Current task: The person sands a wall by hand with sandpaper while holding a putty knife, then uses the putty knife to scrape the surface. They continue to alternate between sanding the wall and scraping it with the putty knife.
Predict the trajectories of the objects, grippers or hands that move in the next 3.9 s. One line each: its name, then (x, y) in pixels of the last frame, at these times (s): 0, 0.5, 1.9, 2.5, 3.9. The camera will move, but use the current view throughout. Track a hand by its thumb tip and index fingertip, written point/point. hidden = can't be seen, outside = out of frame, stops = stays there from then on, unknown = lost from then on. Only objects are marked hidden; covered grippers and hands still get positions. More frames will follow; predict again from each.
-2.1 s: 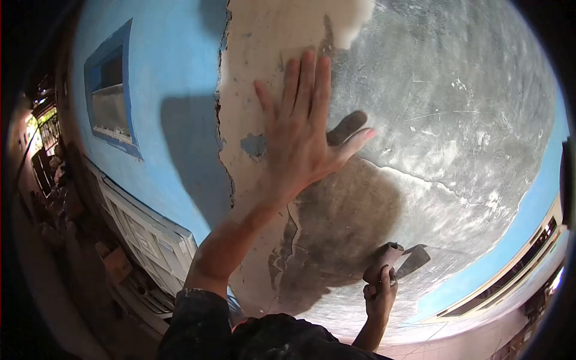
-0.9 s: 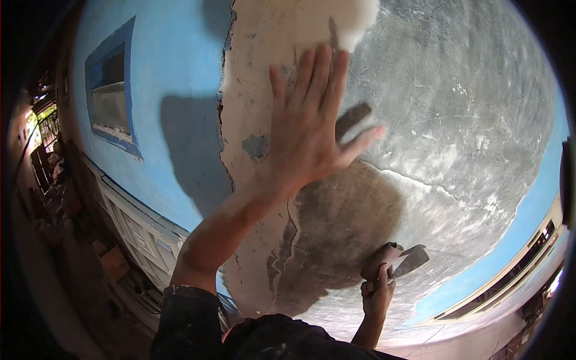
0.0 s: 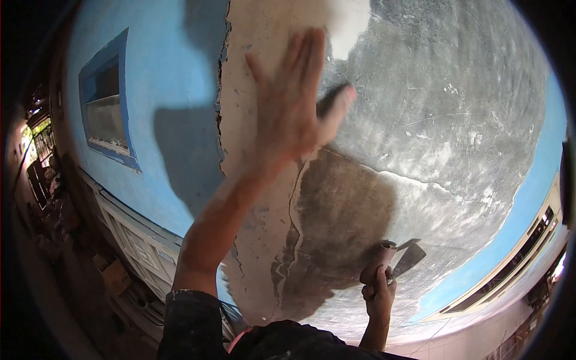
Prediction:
metal putty knife: (404, 262) (400, 237) (212, 266) (249, 271) (223, 250)
folded sandpaper, brown with pale backing: (380, 258) (363, 246) (224, 269) (312, 73) (317, 75)
worn beige sandpaper piece: (302, 40) (264, 138) (197, 265) (237, 262) (210, 246)
left hand: (350, 91)/(319, 35) (269, 172)/(256, 143) (216, 277)/(223, 271) (245, 275)/(253, 270) (222, 259)/(229, 258)
right hand: (382, 267)/(380, 273) (368, 247)/(367, 242) (225, 280)/(222, 264) (333, 105)/(313, 87) (305, 125)/(317, 62)

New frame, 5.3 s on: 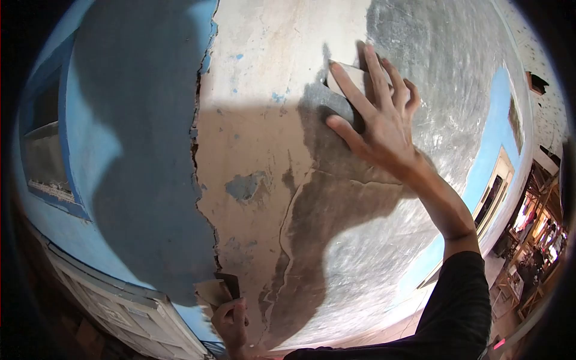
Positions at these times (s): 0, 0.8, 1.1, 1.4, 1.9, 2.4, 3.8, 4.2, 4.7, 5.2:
metal putty knife: (234, 291) (238, 280) (238, 279) (231, 287) (229, 287) (236, 281) (234, 284) (221, 282) (226, 280) (227, 284)
folded sandpaper, brown with pale backing: (349, 83) (334, 63) (330, 64) (338, 67) (351, 92) (331, 63) (355, 98) (344, 72) (347, 96) (330, 59)
worn beige sandpaper piece: (212, 292) (219, 282) (218, 282) (211, 290) (210, 291) (216, 282) (214, 285) (202, 286) (206, 285) (209, 291)
left hand: (241, 302)/(242, 298) (244, 291)/(247, 290) (243, 291)/(247, 289) (237, 299)/(241, 298) (234, 299)/(237, 297) (242, 297)/(244, 295) (238, 297)/(241, 296) (226, 296)/(231, 296) (231, 294)/(234, 292) (235, 297)/(238, 297)
right hand: (324, 120)/(332, 69) (312, 122)/(342, 55) (307, 115)/(335, 50) (320, 114)/(322, 62) (327, 134)/(333, 84) (314, 114)/(317, 63) (330, 128)/(336, 81) (324, 109)/(330, 63) (335, 131)/(349, 81) (313, 111)/(335, 47)

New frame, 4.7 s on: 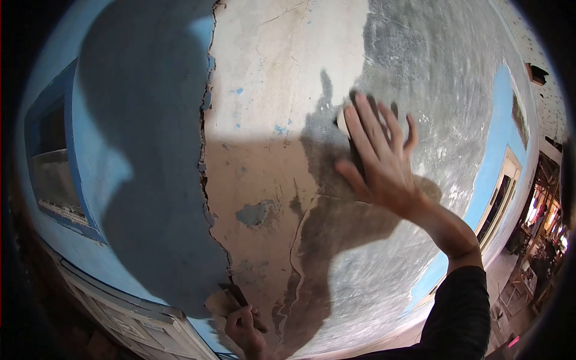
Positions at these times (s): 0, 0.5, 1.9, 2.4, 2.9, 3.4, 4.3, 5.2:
metal putty knife: (239, 298) (241, 302) (265, 302) (267, 293) (287, 295) (269, 300) (277, 297) (274, 295)
folded sandpaper, brown with pale backing: (347, 122) (328, 87) (337, 100) (342, 107) (347, 115) (344, 124) (420, 130) (352, 94)
worn beige sandpaper piece: (220, 303) (224, 308) (247, 305) (249, 299) (267, 301) (250, 304) (258, 301) (256, 301)
left hand: (244, 311)/(247, 308) (248, 313)/(251, 313) (271, 315)/(274, 314) (280, 305)/(282, 305) (292, 310)/(289, 310) (272, 313)/(274, 314) (285, 309)/(286, 308) (279, 308)/(282, 307)
right hand: (337, 158)/(349, 107) (315, 140)/(333, 74) (326, 154)/(342, 91) unknown

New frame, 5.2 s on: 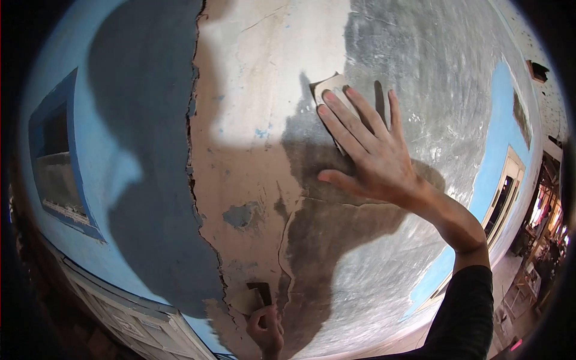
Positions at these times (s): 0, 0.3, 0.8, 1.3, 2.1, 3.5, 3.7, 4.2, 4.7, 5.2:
metal putty knife: (265, 296) (264, 294) (246, 298) (235, 303) (229, 305) (238, 308) (227, 308) (226, 308) (226, 313) (240, 313)
folded sandpaper, brown with pale backing: (332, 95) (331, 100) (312, 95) (332, 125) (312, 87) (323, 90) (317, 84) (333, 98) (324, 80) (320, 88)
worn beige sandpaper piece: (247, 301) (245, 299) (228, 304) (218, 308) (213, 310) (220, 310) (211, 311) (210, 313) (211, 319) (223, 318)
left hand: (269, 309)/(273, 309) (267, 309)/(269, 307) (252, 309)/(255, 309) (241, 314)/(243, 315) (238, 317)/(239, 319) (244, 321)/(243, 319) (233, 321)/(234, 319) (230, 321)/(232, 322) (230, 326)/(233, 327) (244, 327)/(244, 326)
right hand: (319, 169)/(321, 105) (317, 189)/(320, 115) (297, 190)/(275, 131) (312, 204)/(297, 149) (293, 177)/(296, 102) (297, 163)/(316, 93) (293, 156)/(311, 87) (306, 174)/(329, 107) (298, 154)/(321, 83) (294, 172)/(317, 98)

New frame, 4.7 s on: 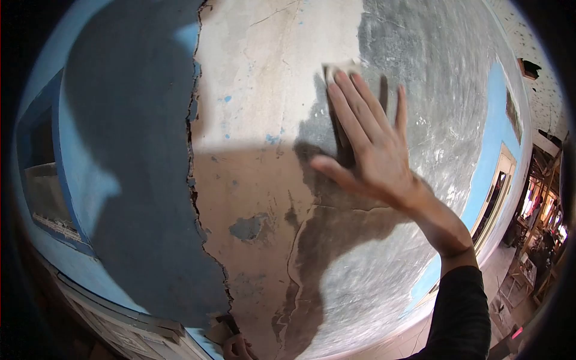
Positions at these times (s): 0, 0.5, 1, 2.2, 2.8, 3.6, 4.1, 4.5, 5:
metal putty knife: (231, 325) (246, 324) (241, 332) (250, 327) (260, 318) (253, 326) (248, 330) (253, 321) (270, 318)
folded sandpaper, brown with pale backing: (341, 83) (336, 91) (343, 132) (364, 97) (345, 81) (330, 89) (318, 107) (311, 94) (329, 103)
worn beige sandpaper piece: (217, 332) (229, 330) (225, 338) (233, 334) (244, 325) (235, 332) (231, 337) (236, 328) (252, 324)
left hand: (238, 338)/(240, 338) (252, 338)/(251, 336) (249, 344)/(253, 343) (259, 340)/(262, 339) (268, 329)/(271, 329) (262, 337)/(264, 339) (258, 339)/(261, 340) (261, 333)/(265, 333) (275, 332)/(278, 330)
right hand: (312, 161)/(337, 86) (307, 181)/(333, 102) (322, 209)/(318, 160) (294, 182)/(310, 114) (293, 172)/(295, 100) (269, 178)/(273, 108) (301, 206)/(285, 143) (302, 188)/(285, 122) (306, 193)/(302, 132)

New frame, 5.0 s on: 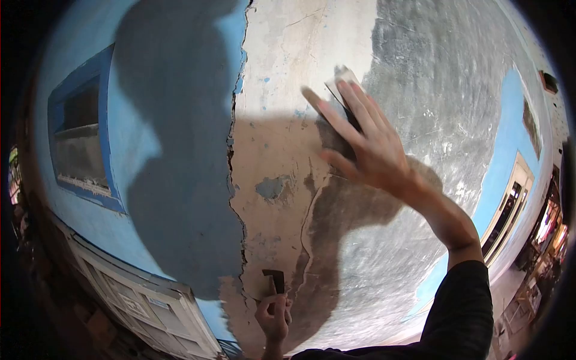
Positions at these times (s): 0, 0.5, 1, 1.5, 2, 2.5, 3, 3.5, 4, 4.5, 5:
metal putty knife: (278, 283) (266, 288) (268, 285) (265, 285) (266, 283) (260, 295) (252, 305) (255, 304) (254, 305) (286, 304) (306, 302)
folded sandpaper, brown with pale backing: (343, 86) (345, 89) (342, 93) (333, 118) (309, 123) (314, 177) (299, 159) (304, 151) (343, 217) (363, 280) (317, 291)
worn beige sandpaper piece: (260, 287) (248, 292) (252, 288) (248, 291) (249, 287) (243, 299) (237, 308) (241, 307) (239, 306) (276, 295) (294, 288)
left hand: (280, 298)/(283, 297) (271, 301)/(275, 302) (273, 296)/(274, 297) (271, 297)/(274, 299) (270, 296)/(273, 299) (264, 308)/(266, 309) (256, 315)/(259, 315) (258, 315)/(261, 315) (250, 313)/(241, 302) (280, 302)/(283, 288) (300, 296)/(302, 291)
right hand: (322, 157)/(321, 105) (322, 155)/(321, 106) (310, 162)/(309, 112) (307, 180)/(309, 130) (296, 197)/(304, 139) (290, 231)/(287, 189) (282, 222)/(277, 183) (279, 208)/(281, 163) (339, 236)/(335, 219) (368, 290)/(374, 275) (313, 299)/(313, 286)

